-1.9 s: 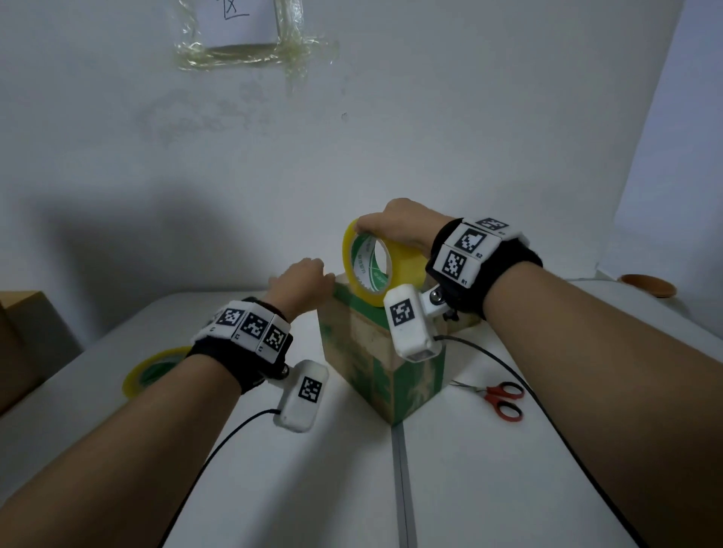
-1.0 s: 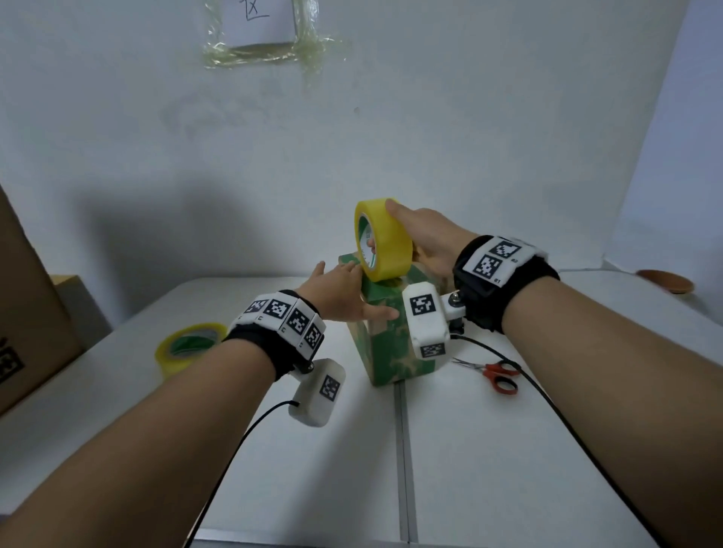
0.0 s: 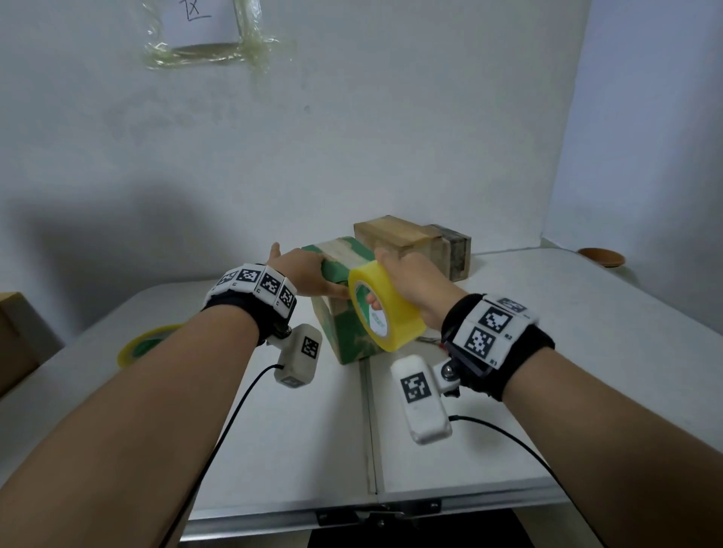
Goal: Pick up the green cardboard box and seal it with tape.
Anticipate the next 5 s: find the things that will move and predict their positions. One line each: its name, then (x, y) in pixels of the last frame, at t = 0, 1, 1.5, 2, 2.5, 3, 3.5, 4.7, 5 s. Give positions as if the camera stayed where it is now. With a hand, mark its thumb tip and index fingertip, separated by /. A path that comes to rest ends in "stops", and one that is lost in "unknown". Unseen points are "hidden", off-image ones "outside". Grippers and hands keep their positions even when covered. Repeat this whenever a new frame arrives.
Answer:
green cardboard box: (339, 299) (340, 296) (336, 297) (332, 298) (335, 295) (329, 289) (319, 279) stops
yellow tape roll: (385, 305) (394, 330) (394, 327) (393, 326) (387, 299) (359, 233) (320, 200) (309, 206) (319, 212)
left hand: (356, 291)/(322, 277) (316, 254)/(314, 242) (350, 271)/(357, 255) (352, 292)/(345, 253) (343, 274)/(340, 257) (320, 234)/(320, 236) (293, 226)/(289, 217) (312, 262)/(306, 241) (316, 259)/(305, 244)
right hand: (378, 246)/(370, 285) (376, 279)/(382, 313) (383, 277)/(388, 302) (378, 276)/(390, 304) (378, 251)/(386, 282) (351, 171)/(372, 207) (325, 163)/(330, 186) (307, 170)/(314, 200) (309, 164)/(331, 187)

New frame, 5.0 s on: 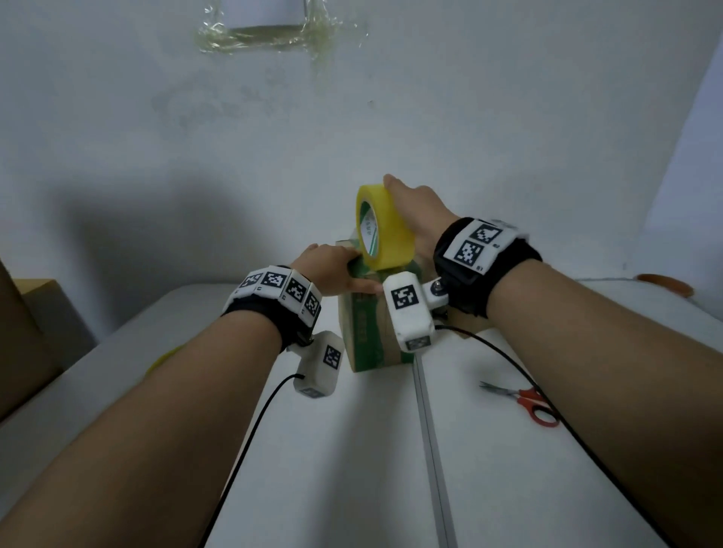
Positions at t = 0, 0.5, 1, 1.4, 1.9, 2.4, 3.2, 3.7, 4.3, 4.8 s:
green cardboard box: (375, 311) (373, 305) (379, 296) stops
yellow tape roll: (384, 227) (410, 290) (406, 335) (407, 338) (404, 336) (417, 372) (406, 361) (402, 355) stops
red-handled scissors: (526, 400) (526, 400) (526, 400) (526, 400) (526, 400) (526, 400) (526, 400) (526, 400) (526, 400) (507, 397)
left hand: (377, 283)/(361, 261) (384, 284)/(357, 270) (384, 286)/(351, 260) (355, 248)/(347, 234) (396, 264)/(397, 251) (397, 266)/(397, 255) (395, 298)/(398, 254) (393, 309)/(396, 255) stops
right hand: (383, 171)/(399, 197) (415, 223)/(410, 257) (410, 284)/(397, 320) (409, 288)/(408, 316) (399, 285)/(399, 311) (416, 336)/(404, 355) (405, 330)/(417, 343) (480, 349)/(488, 346) (519, 402)/(534, 394) (510, 420)/(521, 395)

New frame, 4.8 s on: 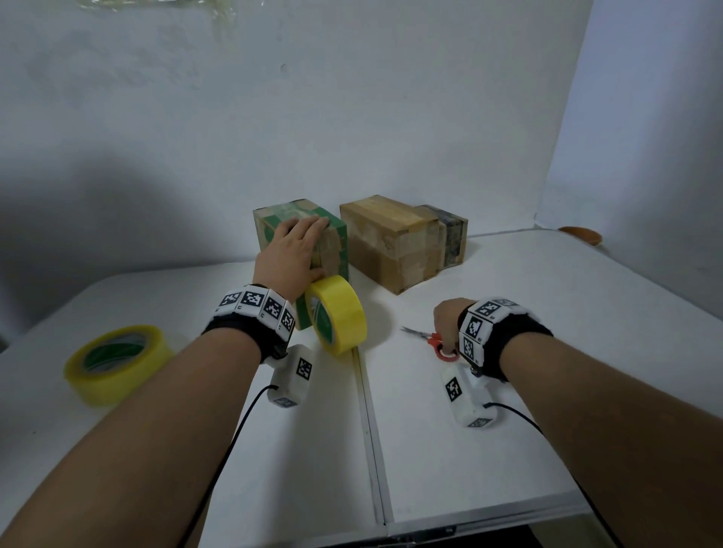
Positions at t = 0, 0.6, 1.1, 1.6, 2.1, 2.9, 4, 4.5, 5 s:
yellow tape roll: (336, 314) (336, 314) (336, 314) (329, 314) (311, 317) (301, 342) stops
red-handled scissors: (434, 340) (340, 210) (322, 220) (317, 217) (294, 222) (295, 221) (339, 285) (328, 284) (327, 287)
left hand: (326, 271)/(322, 220) (323, 272)/(318, 213) (269, 225)/(271, 239) (329, 280)/(331, 296) (312, 279)/(309, 304) (310, 292)/(304, 293) (309, 292)/(314, 295) stops
right hand: (441, 361)/(452, 339) (348, 228)/(340, 213) (327, 233)/(332, 228) (321, 227)/(331, 217) (299, 236)/(311, 216) (298, 231)/(311, 213) (338, 297)/(353, 298) (328, 300)/(349, 297) (328, 304)/(339, 301)

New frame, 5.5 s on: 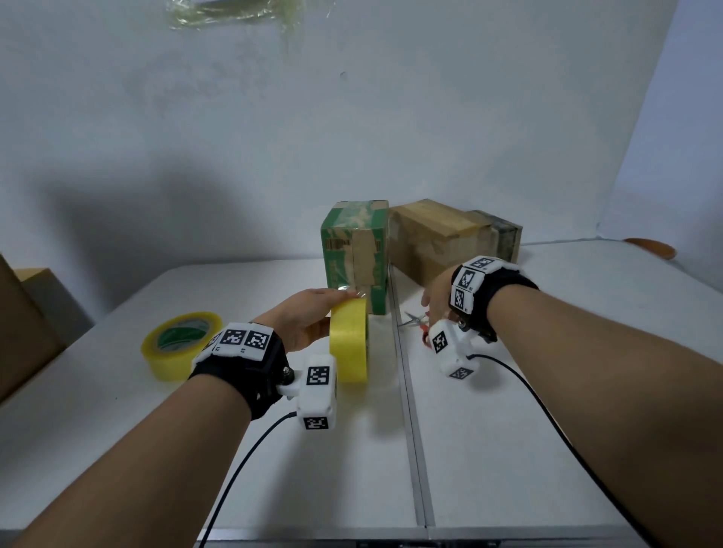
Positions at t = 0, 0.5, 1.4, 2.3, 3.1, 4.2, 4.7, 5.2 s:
green cardboard box: (356, 255) (353, 256) (356, 254) (359, 253) (362, 252) (354, 256) (365, 235) (370, 234)
yellow tape roll: (349, 340) (280, 321) (234, 314) stops
brown cardboard box: (441, 240) (441, 240) (441, 240) (441, 240) (441, 240) (441, 240) (431, 233) (426, 243)
left hand: (358, 291)/(359, 298) (306, 280)/(307, 279) (350, 241)/(361, 247) (353, 261)/(337, 251) (361, 278)/(342, 252) (347, 259)/(342, 224) (357, 235)/(350, 205) (365, 245)/(354, 201)
right hand: (427, 328)/(443, 309) (379, 225)/(374, 212) (371, 218)/(369, 228) (366, 221)/(360, 222) (379, 223)/(369, 220) (379, 240)/(388, 249) (435, 217)/(436, 200) (427, 232)/(443, 223)

